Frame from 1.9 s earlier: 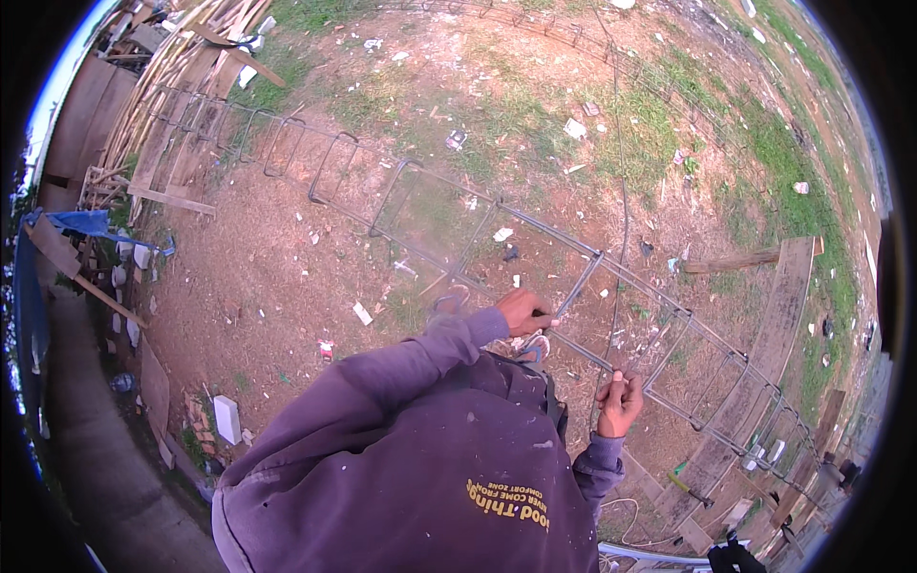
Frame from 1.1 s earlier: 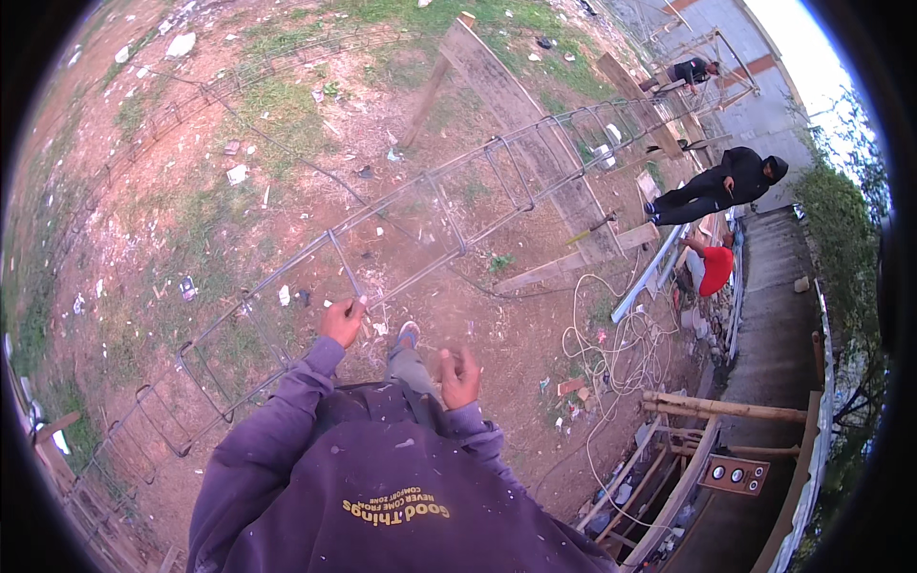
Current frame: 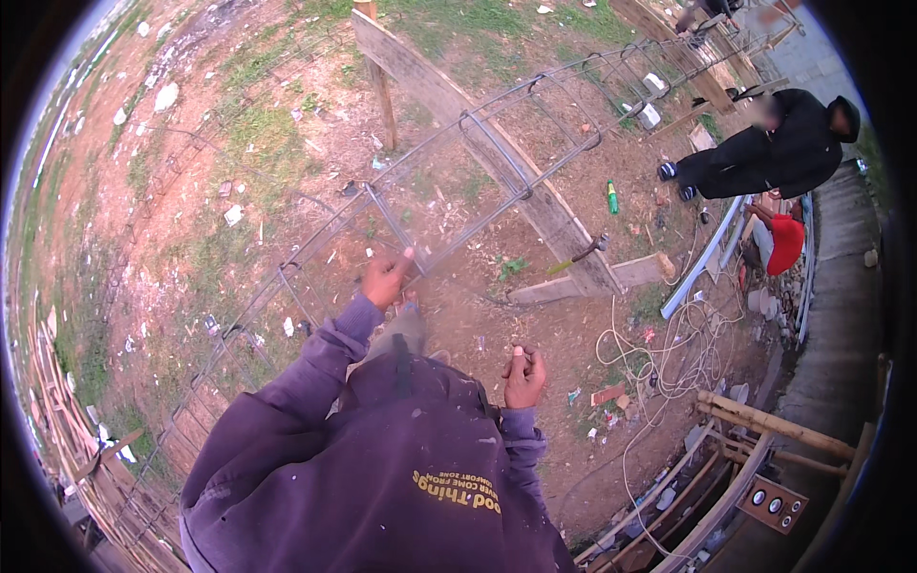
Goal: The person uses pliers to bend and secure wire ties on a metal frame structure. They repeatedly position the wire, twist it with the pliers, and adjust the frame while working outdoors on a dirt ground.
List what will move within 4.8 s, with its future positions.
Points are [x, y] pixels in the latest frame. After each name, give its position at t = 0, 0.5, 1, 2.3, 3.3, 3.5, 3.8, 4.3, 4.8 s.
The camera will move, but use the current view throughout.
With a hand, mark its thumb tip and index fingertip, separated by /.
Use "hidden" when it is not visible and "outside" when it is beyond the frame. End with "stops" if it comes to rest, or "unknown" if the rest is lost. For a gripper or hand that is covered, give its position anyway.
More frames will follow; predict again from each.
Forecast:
thin tie wire: [519, 344] [517, 300] [592, 258] [595, 163] [598, 182] [610, 176] [601, 115] [570, 126] [578, 150]
left hand: [408, 249]/[415, 270] [413, 258]/[416, 287] [395, 264]/[402, 291] [572, 140]/[561, 134] [586, 135]/[581, 149] [588, 141]/[579, 151] [583, 142]/[576, 151] [577, 138]/[570, 155] [572, 137]/[567, 150]
right hand: [517, 349]/[514, 348] [521, 304]/[519, 304] [595, 262]/[591, 258] [598, 164]/[590, 164] [600, 184]/[592, 184] [611, 179]/[604, 180] [604, 118]/[604, 117] [571, 113]/[567, 109] [586, 170]/[585, 163]

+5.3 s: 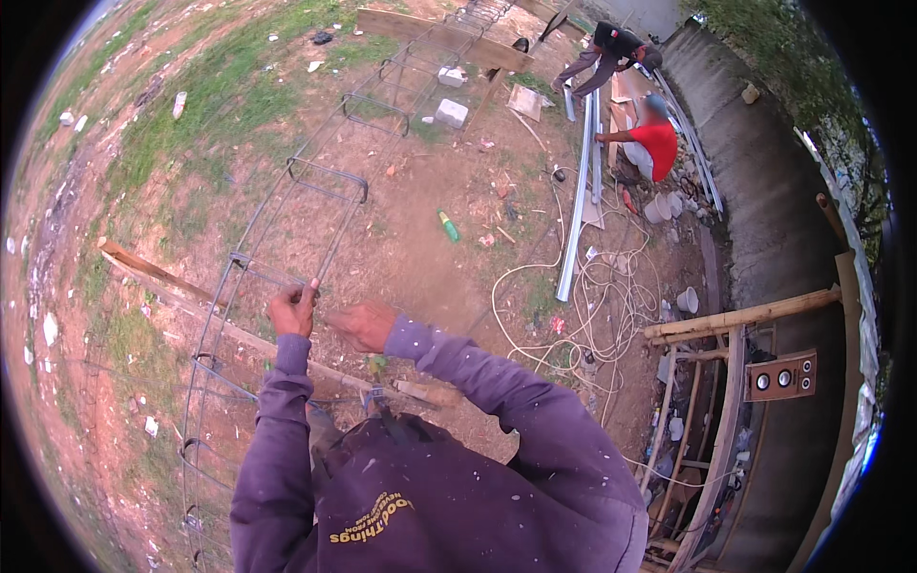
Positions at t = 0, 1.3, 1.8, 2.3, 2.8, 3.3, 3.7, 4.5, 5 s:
pliers with yellow-green handles: [361, 398] [361, 398] [380, 394] [391, 387] [436, 314] [385, 281] [377, 290] [376, 308] [378, 308]
thin tie wire: [315, 301] [308, 287] [313, 287] [324, 285] stops
right hand: [338, 330]/[333, 322] [376, 408]/[364, 383] [373, 399]/[379, 374] [370, 360]/[372, 340] [415, 315]/[417, 290] [407, 286]/[366, 266] [397, 302]/[359, 277] [368, 319]/[375, 306] [372, 337]/[382, 318]

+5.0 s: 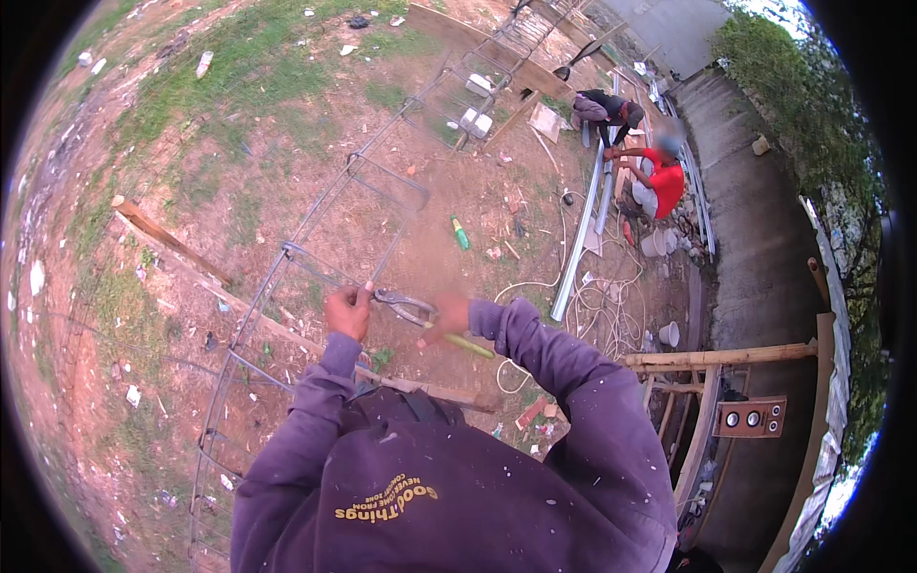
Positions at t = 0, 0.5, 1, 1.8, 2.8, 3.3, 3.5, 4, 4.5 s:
pliers with yellow-green handles: [427, 318] [428, 326] [429, 308] [431, 295] [427, 322] [430, 309] [428, 321] [430, 323] [426, 313]
right hand: [421, 345]/[426, 326] [417, 335]/[436, 339] [435, 322]/[436, 292] [451, 308]/[450, 276] [436, 351]/[450, 338] [445, 322]/[460, 317] [441, 357]/[455, 349] [442, 347]/[450, 343] [459, 331]/[458, 319]

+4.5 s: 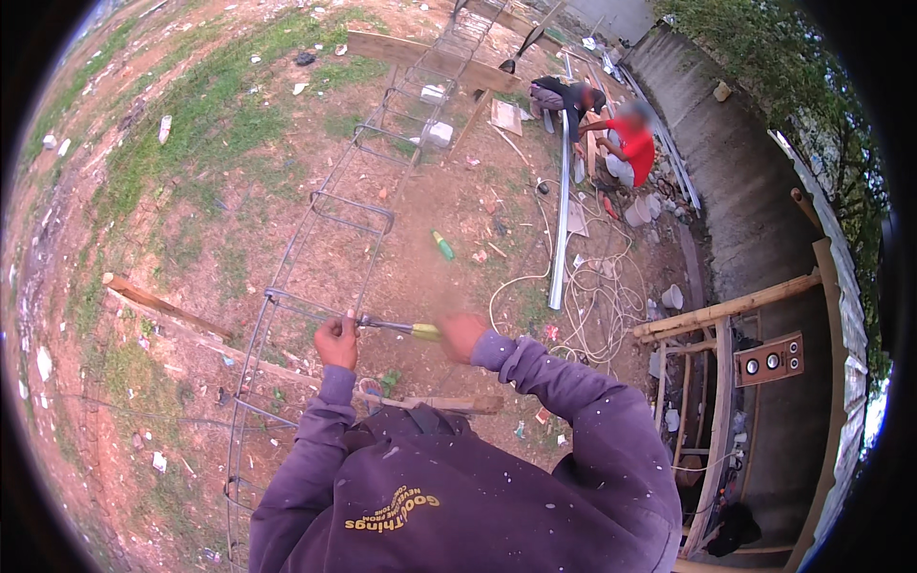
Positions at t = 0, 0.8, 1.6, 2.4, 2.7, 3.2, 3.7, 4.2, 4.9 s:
pliers with yellow-green handles: [413, 329] [439, 353] [572, 313] [539, 367] [413, 403] [399, 403] stops
left hand: [350, 313]/[352, 327] [378, 342]/[385, 327] [386, 355]/[387, 351] [332, 340]/[345, 372] [313, 366]/[314, 393] [359, 410]/[360, 429] [397, 446]/[404, 461] [362, 401]/[368, 411] [307, 391]/[299, 391]
right hand: [448, 340]/[445, 329] [463, 370]/[460, 356] [572, 337]/[553, 333] [515, 376]/[518, 335] [417, 400]/[424, 373] [405, 417]/[420, 401] [408, 444]/[402, 429] [448, 435]/[441, 410] [539, 400]/[536, 394]

